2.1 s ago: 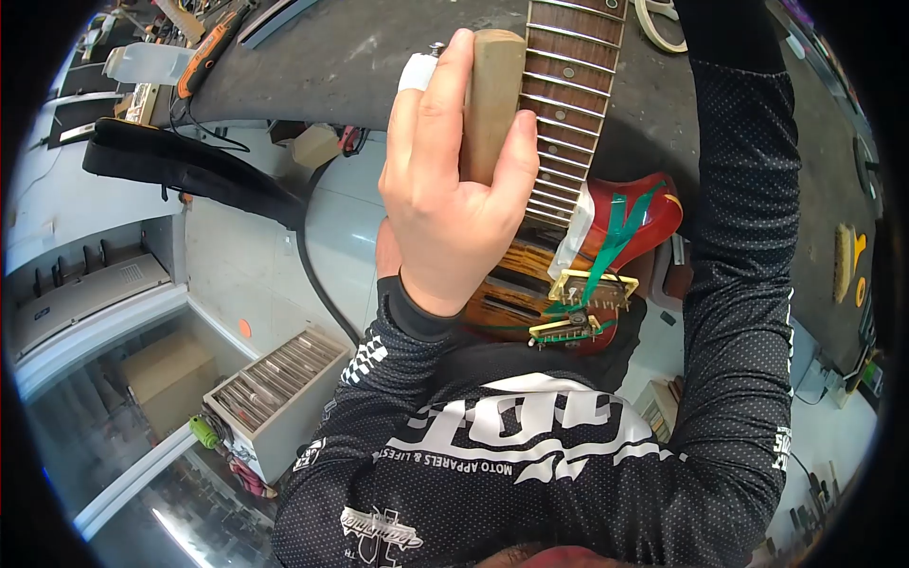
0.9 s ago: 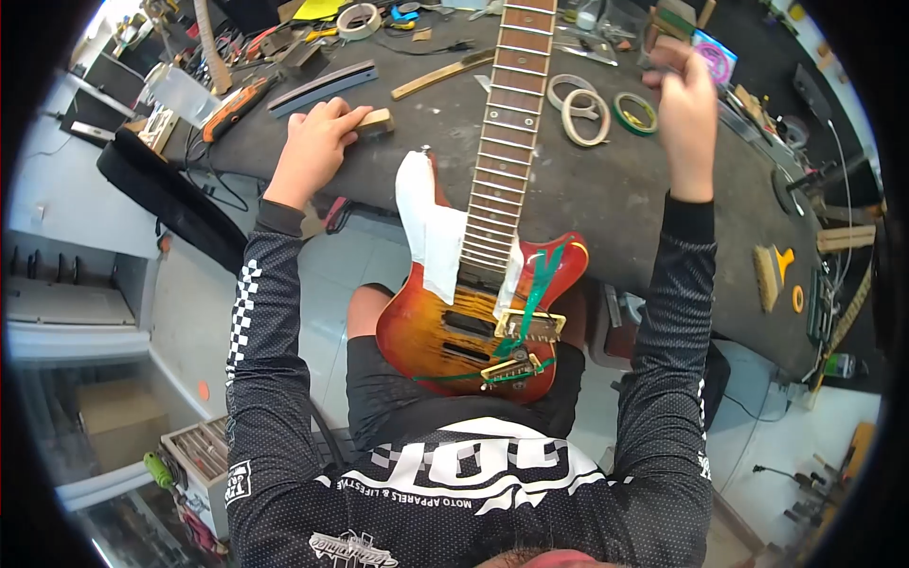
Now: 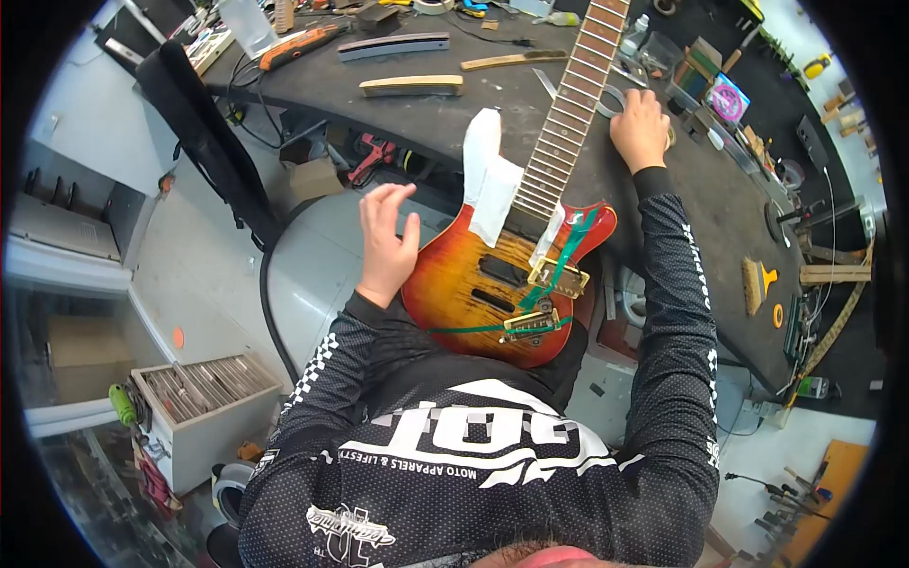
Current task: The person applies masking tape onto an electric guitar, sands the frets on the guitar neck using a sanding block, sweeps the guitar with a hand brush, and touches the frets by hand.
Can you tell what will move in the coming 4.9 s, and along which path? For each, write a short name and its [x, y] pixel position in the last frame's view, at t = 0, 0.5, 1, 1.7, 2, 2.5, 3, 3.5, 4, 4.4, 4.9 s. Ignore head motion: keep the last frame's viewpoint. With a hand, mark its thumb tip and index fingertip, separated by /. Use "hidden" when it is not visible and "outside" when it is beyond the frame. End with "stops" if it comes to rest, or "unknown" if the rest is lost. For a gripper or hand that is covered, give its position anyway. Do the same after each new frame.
white masking tape roll: [612, 101] [643, 76] [690, 137] [514, 298] [510, 308] [451, 309] [439, 336] [449, 311] [450, 298] [445, 293] [424, 308]
left hand: [413, 217]/[411, 189] [493, 265]/[501, 224] [483, 277]/[494, 244] [484, 331]/[493, 321] [483, 337]/[495, 329] [463, 323]/[458, 301] [461, 304]/[468, 319] [475, 276]/[480, 291] [482, 263]/[485, 274] [477, 257]/[482, 267] [457, 271]/[464, 285]
right hand: [621, 115]/[629, 104] [647, 82]/[642, 77] [702, 159]/[695, 144] [539, 312]/[542, 257] [543, 314]/[546, 297] [575, 254]/[579, 258] [499, 203]/[506, 198] [512, 160]/[517, 158] [521, 140]/[526, 135] [515, 127]/[514, 122] [505, 152]/[504, 145]

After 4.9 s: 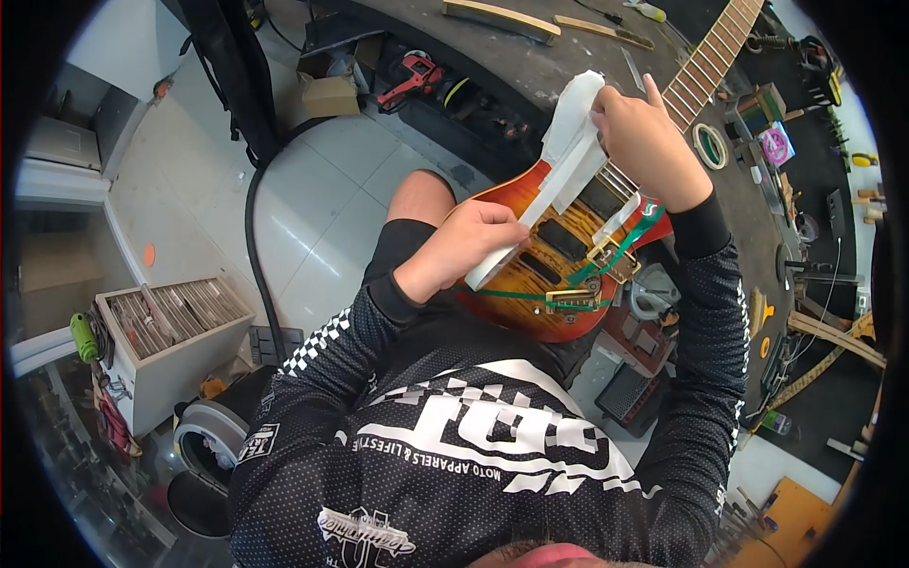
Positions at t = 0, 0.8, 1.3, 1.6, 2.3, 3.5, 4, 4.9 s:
white masking tape roll: [490, 264] [521, 256] [533, 255] [528, 256] [527, 260] [553, 259] [553, 264] [566, 264]
left hand: [529, 230]/[529, 246] [556, 225]/[556, 233] [567, 219]/[562, 222] [562, 217]/[555, 220] [553, 219]/[544, 234] [556, 217]/[541, 234] [555, 215]/[540, 238] [554, 223]/[535, 244]
right hand: [605, 120]/[604, 114] [630, 102]/[633, 99] [625, 106]/[628, 106] [630, 106]/[629, 107] [620, 108]/[619, 106] [623, 106]/[628, 106] [687, 175]/[667, 134] [635, 166]/[619, 150]

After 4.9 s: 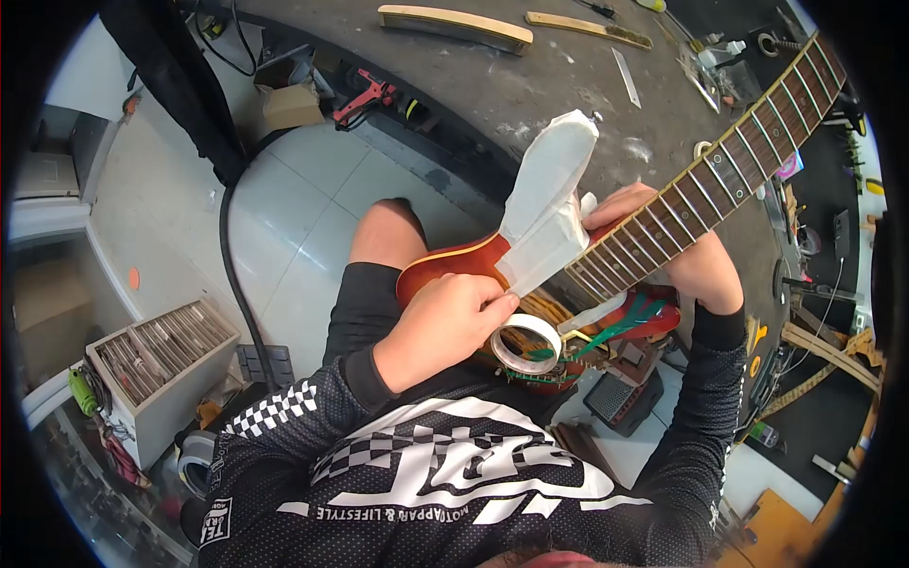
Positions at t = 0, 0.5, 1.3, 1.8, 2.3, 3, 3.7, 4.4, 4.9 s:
sunburst electric guitar: [571, 291] [553, 333] [557, 334] [561, 303] [570, 282] [564, 289] stops
white masking tape roll: [525, 344] [513, 374] [517, 372] [521, 350] [514, 342] [475, 322] [469, 334] [444, 371] [439, 369]
left hand: [513, 299]/[494, 316] [501, 328]/[485, 342] [501, 330]/[488, 347] [508, 311]/[499, 331] [511, 293]/[499, 314] [518, 287]/[502, 298] [504, 296]/[492, 313] [466, 345]/[470, 345] [464, 334]/[450, 349]
right hand: [616, 242]/[598, 220] [612, 292]/[594, 250] [609, 280]/[570, 220] [630, 287]/[576, 231] [621, 261]/[578, 202] [662, 243]/[663, 217] [534, 316]/[523, 271] [511, 328]/[502, 287] [488, 356]/[469, 318]

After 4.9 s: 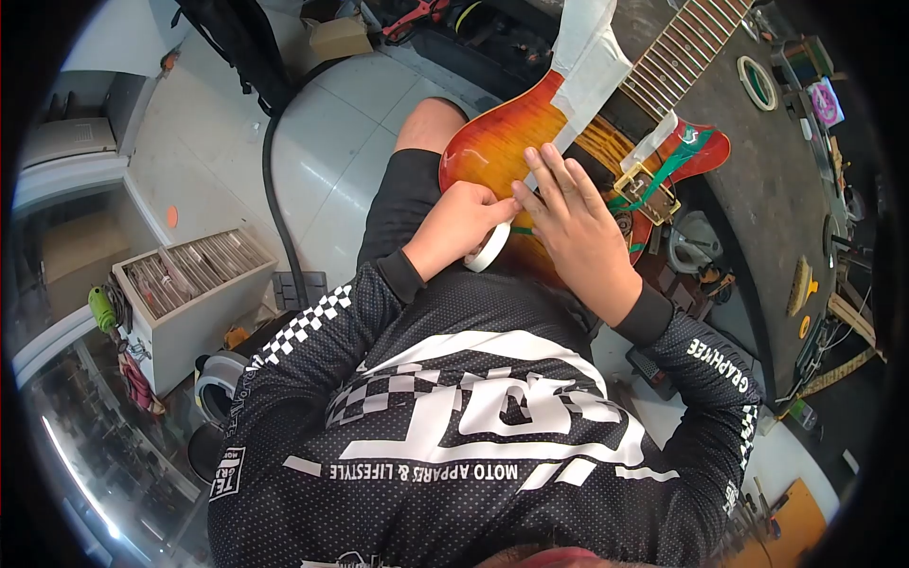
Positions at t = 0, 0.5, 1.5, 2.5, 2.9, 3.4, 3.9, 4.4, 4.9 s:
white masking tape roll: [487, 247] [488, 247] [453, 225] [438, 187] [441, 190] [435, 190] [435, 188] [493, 194] [510, 200]
left hand: [517, 205]/[500, 227] [510, 215]/[506, 222] [464, 195]/[466, 195] [440, 165]/[444, 157] [443, 170]/[447, 159] [434, 171]/[439, 158] [435, 172]/[439, 157] [487, 228]/[501, 165] [514, 245]/[550, 188]
right hand: [543, 226]/[524, 179] [542, 236]/[518, 189] [533, 255]/[509, 211] [537, 243]/[528, 186] [557, 208]/[556, 150] [568, 187]/[575, 134] [565, 201]/[565, 143] [503, 227]/[513, 216] [519, 239]/[545, 190]

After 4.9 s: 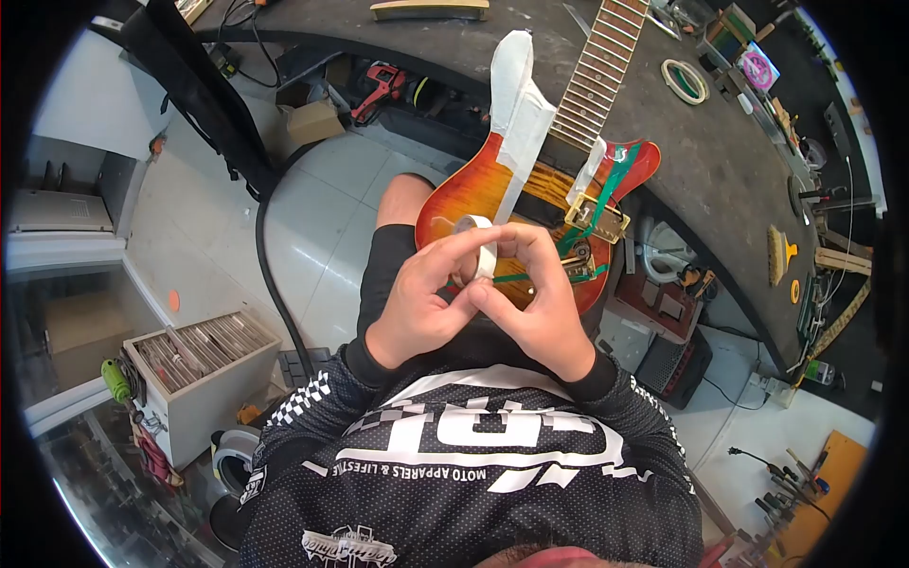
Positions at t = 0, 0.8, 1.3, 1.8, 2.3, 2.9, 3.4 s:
white masking tape roll: [474, 251] [719, 134] stops
yellow hand brush: [781, 254] [781, 254] [785, 248] [790, 220] [546, 42] [586, 101] [760, 207]
left hand: [479, 286]/[496, 233] [528, 196]/[540, 146] [462, 276]/[477, 251] [428, 262]/[429, 236] [419, 264]/[420, 236] [416, 260]/[419, 234] [405, 17]/outside
right hand: [480, 279]/[494, 236] [719, 127]/[722, 120] [775, 221]/[792, 237] [790, 212]/[793, 209] [549, 64]/[570, 41] [593, 122]/[603, 90] [770, 204]/[776, 196]

